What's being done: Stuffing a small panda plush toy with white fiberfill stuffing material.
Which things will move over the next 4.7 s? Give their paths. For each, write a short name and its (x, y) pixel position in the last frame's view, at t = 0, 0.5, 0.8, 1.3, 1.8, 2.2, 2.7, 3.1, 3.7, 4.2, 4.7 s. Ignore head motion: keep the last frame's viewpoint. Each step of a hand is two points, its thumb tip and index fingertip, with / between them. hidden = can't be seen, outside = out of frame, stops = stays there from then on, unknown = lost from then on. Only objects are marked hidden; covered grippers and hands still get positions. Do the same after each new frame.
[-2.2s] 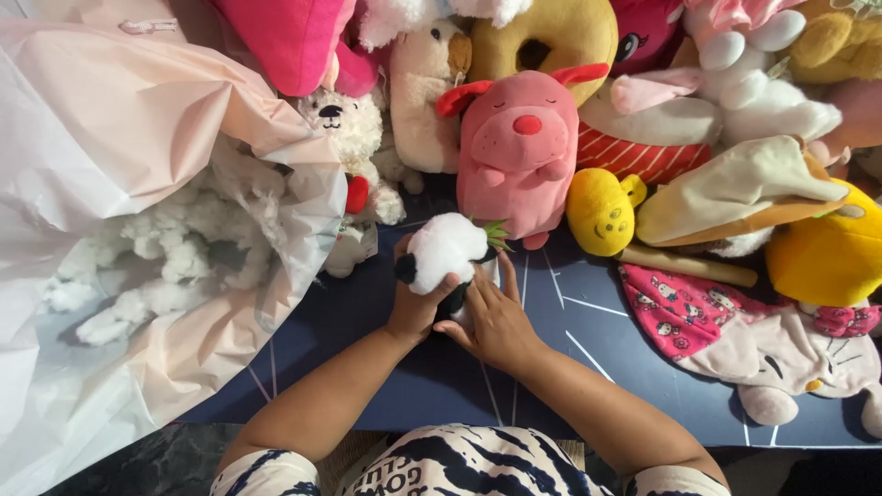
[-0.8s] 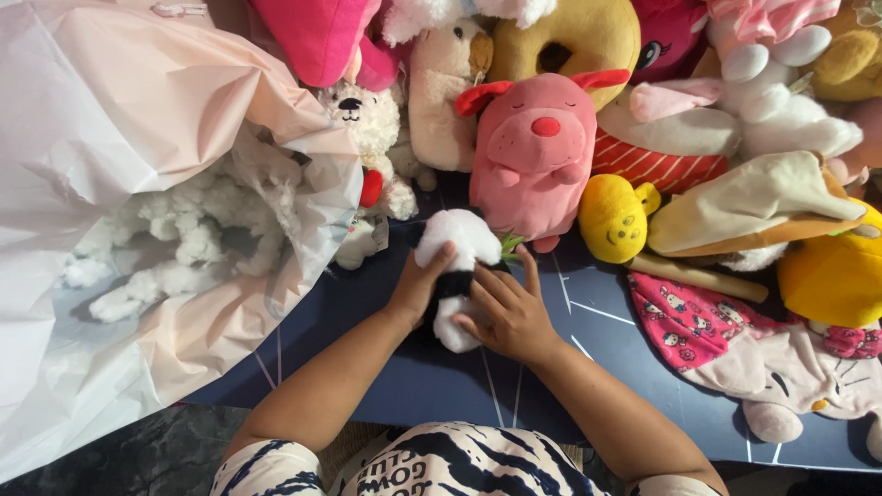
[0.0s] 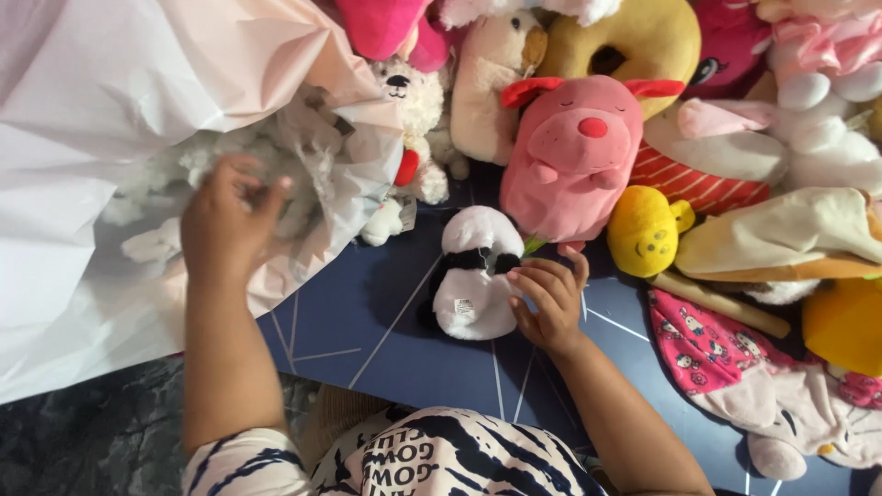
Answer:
clump of white fiberfill stuffing: (168, 237) (168, 237) (203, 166) (240, 172) (284, 262) (568, 364) (595, 289) (548, 291) (592, 263) (550, 290) (576, 278)
left hand: (289, 185)/(256, 170) (249, 218)/(178, 190) (251, 179)/(179, 148) (276, 180)/(238, 157) (315, 279)/(297, 262) (544, 391)/(566, 346) (576, 336)/(614, 261) (506, 307)/(497, 280) (455, 274)/(465, 268) (479, 270)/(488, 272) (474, 267)/(486, 270)
right hand: (509, 298)/(507, 274) (504, 290)/(497, 276) (504, 286)/(498, 275) (504, 287)/(501, 276) (501, 329)/(495, 283) (648, 322)/(609, 258) (591, 318)/(587, 257) (564, 305)/(563, 267) (645, 276)/(640, 244) (541, 308)/(546, 273) (618, 248)/(623, 227)

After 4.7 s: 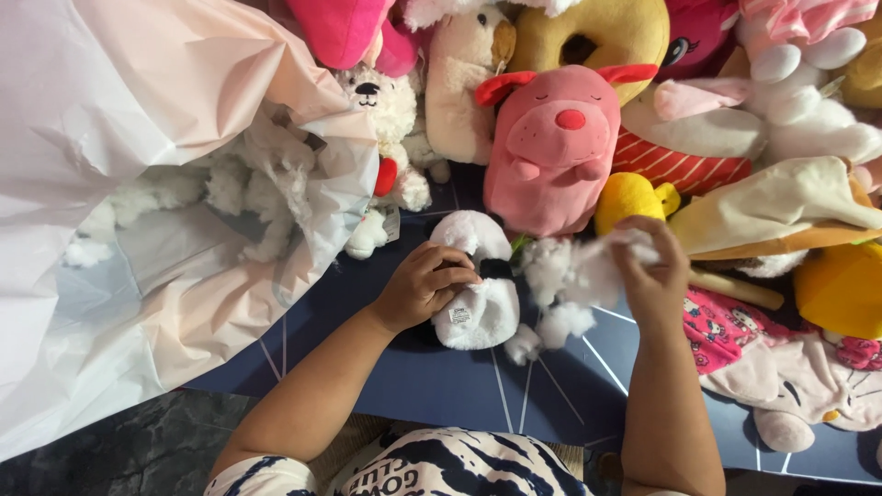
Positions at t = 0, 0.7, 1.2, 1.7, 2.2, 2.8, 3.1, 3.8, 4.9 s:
small black and white panda plush: (474, 280) (473, 285) (474, 297) (462, 293) (469, 298) (471, 297) stops
clump of white fiberfill stuffing: (572, 278) (564, 286) (564, 286) (564, 286) (564, 286) (564, 286) (553, 289) (571, 274) (581, 302)
left hand: (467, 278)/(480, 281) (472, 282)/(479, 281) (480, 291)/(483, 292) (468, 275)/(444, 294) (474, 284)/(446, 303) (481, 313)/(461, 298) (470, 282)/(451, 293) (480, 308)/(459, 296) (485, 281)/(459, 291)
right hand: (612, 244)/(614, 223) (495, 281)/(477, 256) (482, 315)/(486, 319) (458, 314)/(453, 295) (449, 322)/(470, 306) (464, 312)/(475, 303) (531, 290)/(539, 247) (576, 260)/(595, 230) (482, 288)/(489, 275)

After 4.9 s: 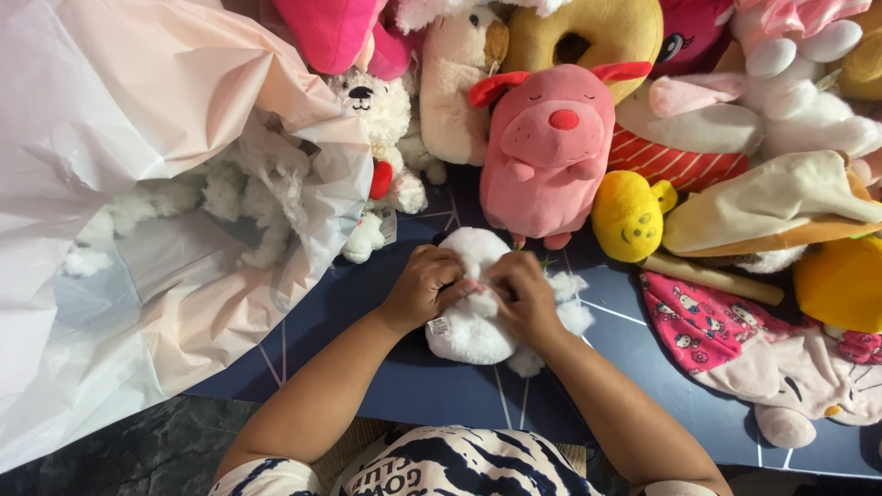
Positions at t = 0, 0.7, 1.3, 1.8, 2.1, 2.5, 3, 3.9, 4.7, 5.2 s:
small black and white panda plush: (471, 296) (468, 295) (471, 297) (472, 297) (473, 297) (475, 296) (470, 295) (472, 309) (486, 274) (478, 300)
left hand: (480, 283)/(455, 294) (463, 280)/(444, 294) (471, 286)/(457, 293) (464, 280)/(452, 293) (471, 283)/(462, 297) (480, 299)/(480, 295) (474, 291)/(452, 290) (478, 296)/(448, 311) (434, 245)/(453, 233) (474, 300)/(462, 259)
right hand: (479, 290)/(485, 276) (485, 302)/(463, 275) (481, 285)/(501, 284) (542, 282)/(530, 257) (539, 283)/(519, 240) (547, 279)/(538, 237) (475, 323)/(470, 297) (454, 363)/(480, 330) (518, 261)/(508, 272) (459, 344)/(464, 327)

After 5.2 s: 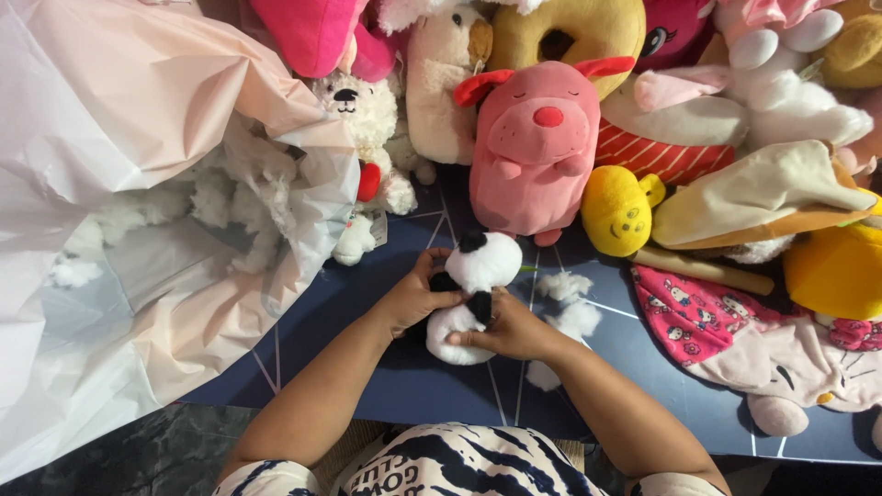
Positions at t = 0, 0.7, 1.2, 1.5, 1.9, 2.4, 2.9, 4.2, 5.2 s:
small black and white panda plush: (470, 296) (464, 285) (468, 279) (467, 286) (468, 284) (461, 285) (463, 282) (466, 291) (467, 296)
left hand: (466, 296)/(453, 256) (475, 308)/(466, 250) (463, 285)/(442, 231) (480, 294)/(469, 261) (458, 270)/(457, 263) (468, 288)/(460, 263) (463, 280)/(457, 267) (484, 305)/(467, 280) (476, 308)/(463, 283)
right hand: (452, 341)/(457, 323) (462, 322)/(452, 310) (450, 330)/(462, 276) (450, 329)/(441, 302) (453, 311)/(460, 280) (461, 318)/(455, 313) (444, 317)/(456, 279) (466, 330)/(457, 330) (461, 352)/(461, 342)

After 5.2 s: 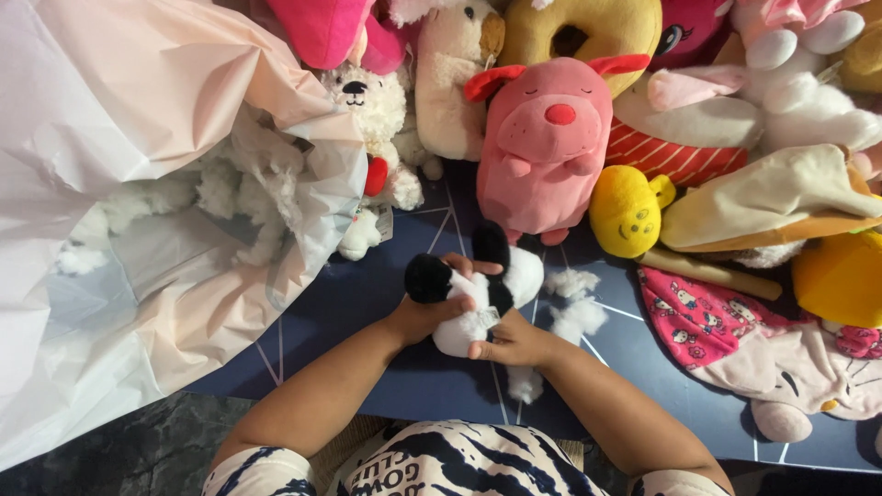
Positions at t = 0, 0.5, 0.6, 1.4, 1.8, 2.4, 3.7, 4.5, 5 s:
small black and white panda plush: (473, 292) (469, 292) (470, 295) (469, 294) (487, 279) (494, 257) (463, 289) (459, 285) (453, 280)
left hand: (482, 305)/(470, 279) (447, 277)/(458, 269) (465, 290)/(464, 285) (463, 294)/(457, 279) (469, 289)/(484, 246) (470, 300)/(455, 245) (452, 288)/(442, 269) (452, 287)/(438, 279) (418, 262)/(419, 267)
right hand: (465, 348)/(466, 339) (467, 334)/(470, 321) (458, 352)/(451, 317) (472, 349)/(455, 327) (474, 311)/(473, 288) (488, 283)/(502, 281) (460, 347)/(442, 309) (461, 352)/(450, 317) (468, 336)/(470, 318)

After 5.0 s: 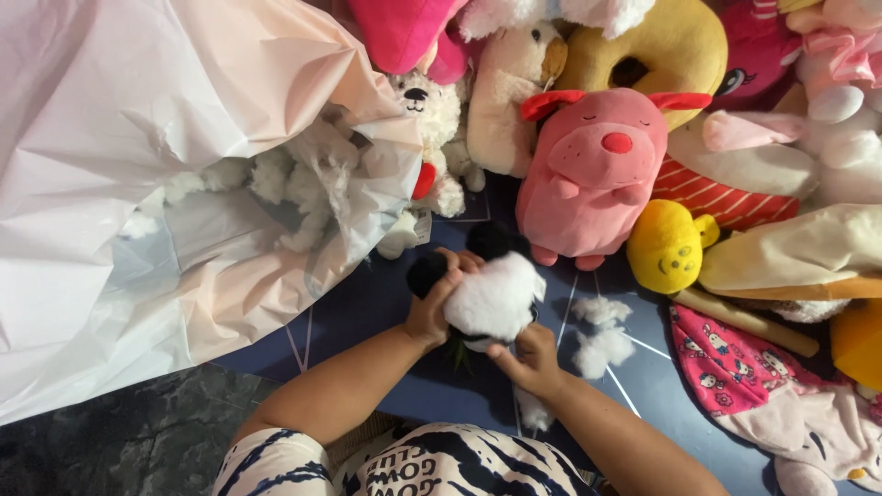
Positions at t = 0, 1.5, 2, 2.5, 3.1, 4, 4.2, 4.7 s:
small black and white panda plush: (485, 293) (497, 307) (488, 303) (494, 309) (500, 320) (496, 316) (490, 304) (488, 304)
left hand: (457, 271)/(456, 276) (488, 295)/(476, 290) (492, 304)/(472, 286) (476, 288)/(477, 289) (505, 317)/(487, 305) (507, 325)/(486, 298) (485, 291)/(473, 282) (501, 310)/(475, 289)
right hand: (491, 351)/(494, 334) (481, 361)/(473, 330) (469, 371)/(470, 325) (470, 384)/(465, 323) (472, 363)/(468, 342) (480, 374)/(461, 326) (473, 371)/(465, 314) (472, 372)/(463, 321)

